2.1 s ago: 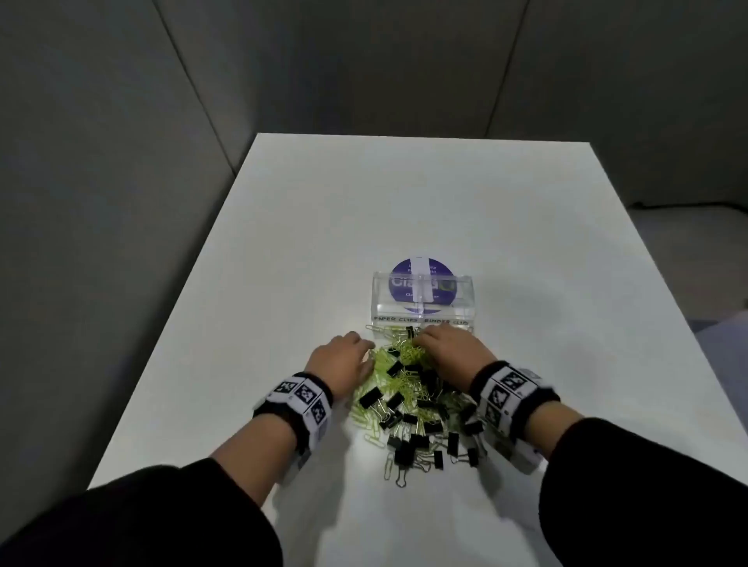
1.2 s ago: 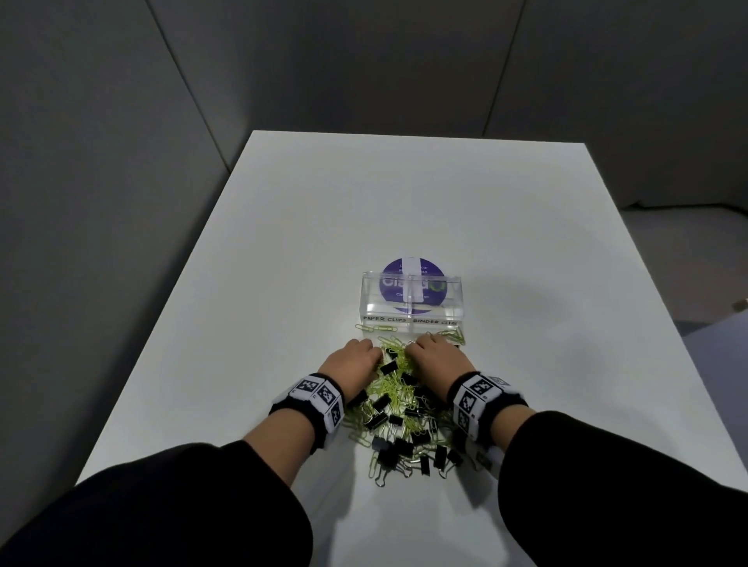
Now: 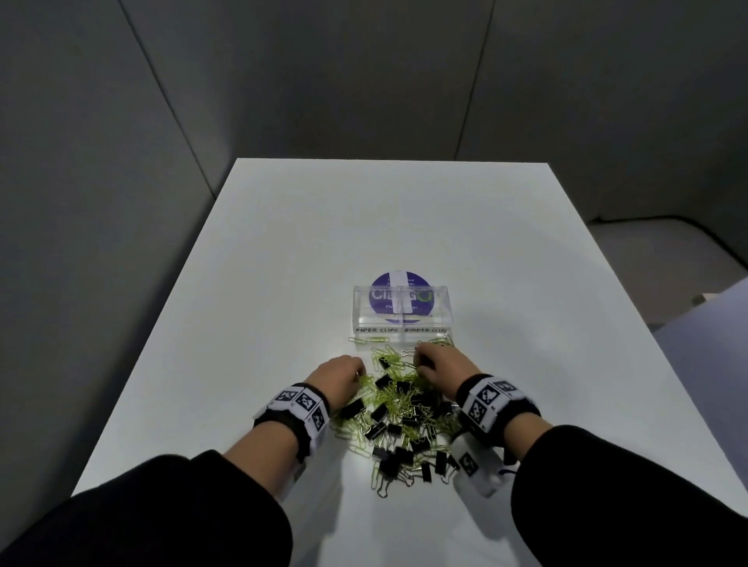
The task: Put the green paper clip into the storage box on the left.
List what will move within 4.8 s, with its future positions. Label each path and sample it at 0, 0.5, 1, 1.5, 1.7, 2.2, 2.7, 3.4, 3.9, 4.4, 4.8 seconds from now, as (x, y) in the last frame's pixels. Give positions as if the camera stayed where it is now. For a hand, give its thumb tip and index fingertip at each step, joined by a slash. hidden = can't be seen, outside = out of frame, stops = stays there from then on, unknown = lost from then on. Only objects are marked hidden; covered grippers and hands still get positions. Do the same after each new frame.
small black binder clip: (423, 361) (419, 353) (417, 351) (425, 346) (430, 347) (442, 350) (442, 350) hidden hidden hidden hidden
bunch of green paper clips: hidden hidden (355, 357) (331, 371) hidden hidden hidden (359, 278) (374, 316) stops
left hand: (358, 376)/(362, 368) (358, 362)/(357, 371) (375, 352)/(361, 364) (339, 353)/(343, 363) (323, 356)/(332, 370) (322, 385)/(316, 385) (338, 391)/(333, 395) (353, 269)/(350, 274) (383, 305)/(391, 291) (352, 360)/(383, 338) (381, 370)/(388, 340)
right hand: (419, 363)/(415, 362) (421, 359)/(430, 365) (433, 345)/(424, 356) (429, 349)/(417, 354) (415, 348)/(410, 356) (411, 372)/(405, 366) (419, 370)/(416, 370) (373, 295)/(366, 287) (445, 337)/(440, 338) (455, 357)/(438, 333) (444, 351)/(439, 348)

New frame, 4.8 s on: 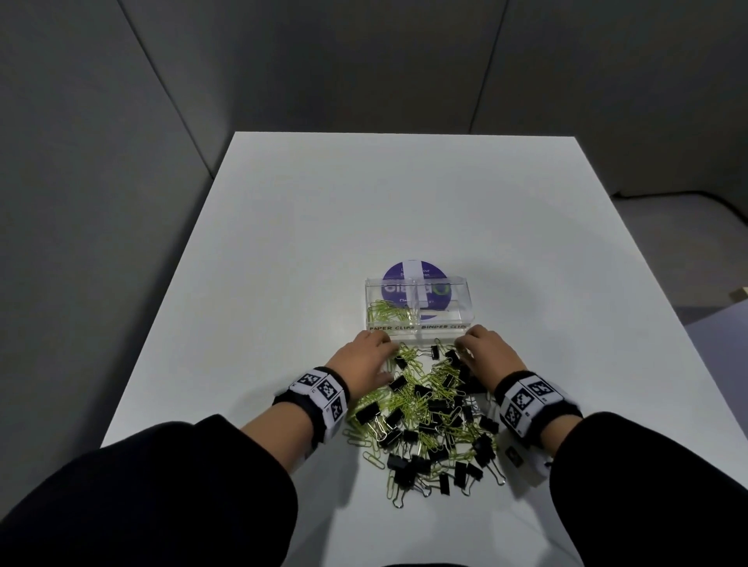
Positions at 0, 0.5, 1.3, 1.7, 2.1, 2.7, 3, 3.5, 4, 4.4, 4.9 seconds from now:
bunch of green paper clips: hidden hidden hidden hidden hidden (318, 385) (317, 388) (326, 349) (335, 308) (383, 283) (390, 311)
left hand: (396, 371)/(402, 338) (389, 364)/(390, 361) (342, 357)/(330, 380) (327, 363)/(328, 380) (299, 381)/(318, 389) (319, 417)/(320, 370) (319, 387)/(315, 381) (327, 380)/(319, 389) (350, 313)/(341, 315) (389, 289)/(388, 286) (396, 373)/(401, 364)
right hand: (462, 351)/(457, 346) (455, 355)/(450, 356) (434, 367)/(432, 354) (436, 360)/(433, 358) (403, 354)/(402, 372) (379, 399)/(351, 392) (385, 401)/(372, 392) (396, 383)/(383, 380) (392, 292)/(385, 288) (418, 303)/(414, 303) (414, 364)/(410, 348)

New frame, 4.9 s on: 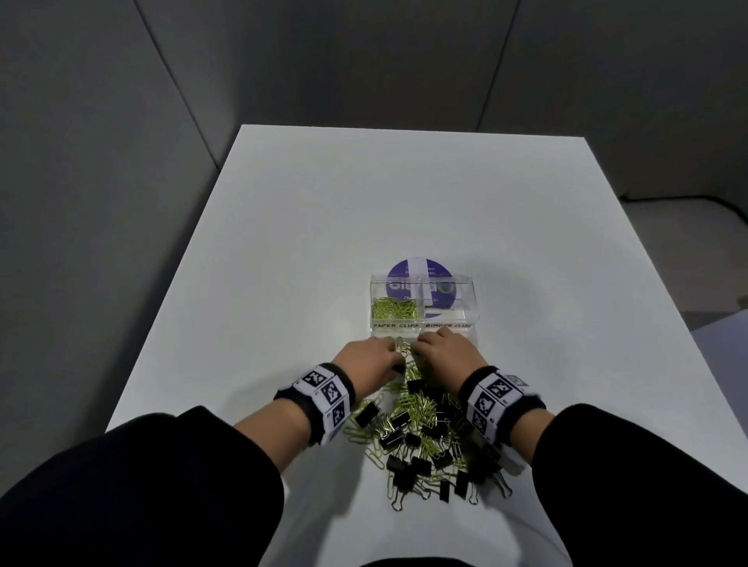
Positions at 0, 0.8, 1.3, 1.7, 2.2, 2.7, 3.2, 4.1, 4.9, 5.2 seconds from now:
large black binder clip: (367, 415) (367, 415) (367, 415) (367, 415) (367, 415) (367, 415) (364, 432) hidden (362, 344) (362, 344)
small black binder clip: (400, 368) (391, 388) (383, 386) (378, 379) (356, 351) (355, 362) (354, 374) stops
left hand: (399, 371)/(405, 362) (397, 390)/(393, 373) (392, 396)/(386, 375) (391, 389)/(377, 376) (364, 353)/(364, 338) (377, 376)/(382, 344) (368, 447)/(376, 423) (396, 370)/(398, 348) (400, 386)/(398, 377) (386, 392)/(388, 384)
right hand: (418, 362)/(414, 346) (461, 338)/(461, 343) (432, 371)/(430, 367) (443, 371)/(439, 363) (478, 349)/(474, 336) (428, 380)/(404, 338) (435, 427)/(417, 402) (446, 352)/(442, 337) (411, 401)/(414, 374) (429, 388)/(421, 380)

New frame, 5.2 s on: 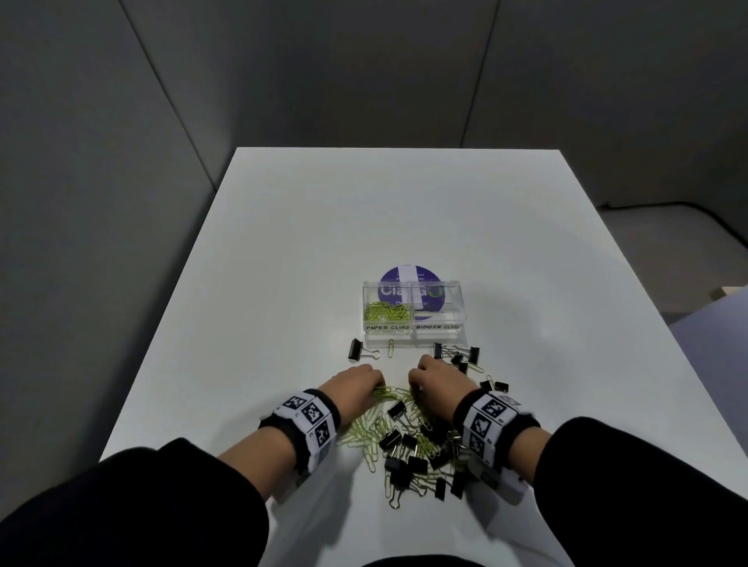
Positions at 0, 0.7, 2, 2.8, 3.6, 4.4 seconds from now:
left hand: (381, 392)/(383, 384) (372, 367)/(378, 359) (372, 340)/(379, 334) (384, 408)/(396, 391) (376, 445)/(387, 398) (400, 436)/(406, 388)
right hand: (422, 386)/(414, 379) (428, 353)/(420, 356) (419, 372)/(413, 359) (414, 378)/(417, 366) (401, 439)/(410, 424) (467, 374)/(474, 367)

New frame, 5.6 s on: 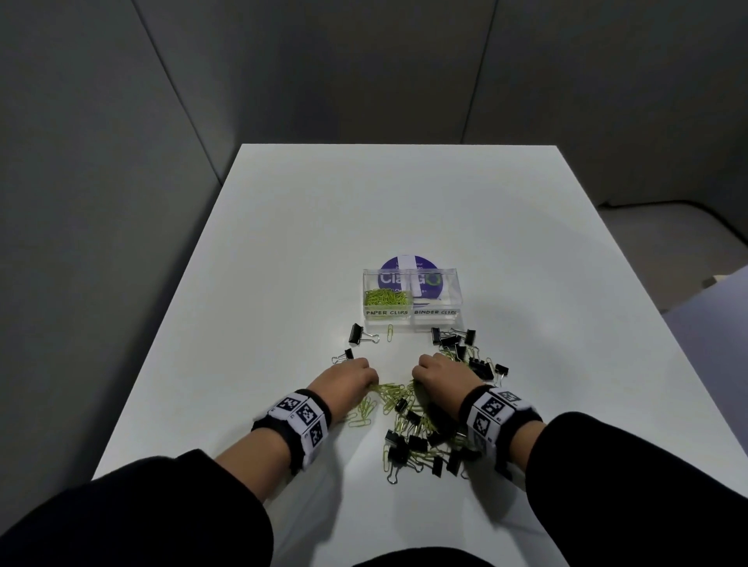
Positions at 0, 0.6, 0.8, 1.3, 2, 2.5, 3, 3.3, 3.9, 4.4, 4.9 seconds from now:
black binder clip: hidden hidden hidden hidden hidden hidden (427, 364) (427, 329) (409, 327) stops
black binder clip: hidden hidden hidden hidden hidden hidden hidden hidden (398, 401) (398, 402) (366, 355)
black binder clip: hidden hidden hidden hidden hidden hidden hidden hidden (431, 376) (446, 375) (441, 383)
bunch of green paper clips: (376, 389) (370, 370) (377, 325) (378, 258) (386, 295) hidden hidden hidden hidden hidden hidden
left hand: (372, 378)/(376, 379) (368, 362)/(371, 362) (371, 322)/(377, 322) (371, 252)/(375, 254) (366, 388)/(374, 366) (358, 431)/(374, 412) (376, 384)/(387, 365) (330, 408)/(348, 391) (396, 412)/(402, 382) (399, 406)/(400, 385) (381, 354)/(378, 346)
right hand: (425, 379)/(418, 373) (412, 352)/(409, 348) (405, 310)/(402, 307) (393, 274)/(389, 267) (445, 369)/(439, 362) (434, 413)/(418, 392) (420, 372)/(421, 353) (423, 332)/(421, 316) (426, 379)/(423, 365) (433, 381)/(440, 375) (422, 391)/(434, 384)

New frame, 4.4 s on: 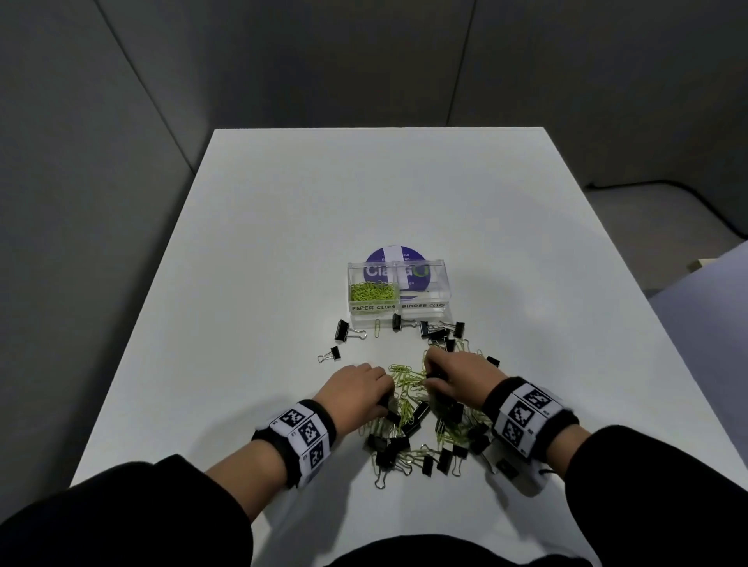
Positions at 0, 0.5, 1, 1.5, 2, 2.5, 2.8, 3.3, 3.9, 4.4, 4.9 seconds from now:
black binder clip: (387, 400) (353, 352) (336, 355) stops
black binder clip: (436, 372) (430, 380) (429, 374) (450, 315) (466, 329) (483, 343) stops
left hand: (389, 404)/(389, 383) (368, 352)/(365, 344) (342, 345)/(351, 327) (393, 399)/(396, 392) (359, 438)/(375, 396) (344, 424)/(363, 388) (382, 450)/(386, 428) (375, 447)/(369, 436) (388, 458)/(379, 442) (398, 438)/(386, 421) (393, 436)/(389, 416)
right hand: (423, 378)/(429, 371) (412, 389)/(423, 381) (419, 379)/(411, 374) (448, 315)/(441, 315) (474, 327)/(477, 323) (443, 401)/(442, 376) (429, 394)/(431, 382) (442, 393)/(437, 384) (474, 450)/(480, 431) (473, 425)/(465, 411) (477, 434)/(471, 427)

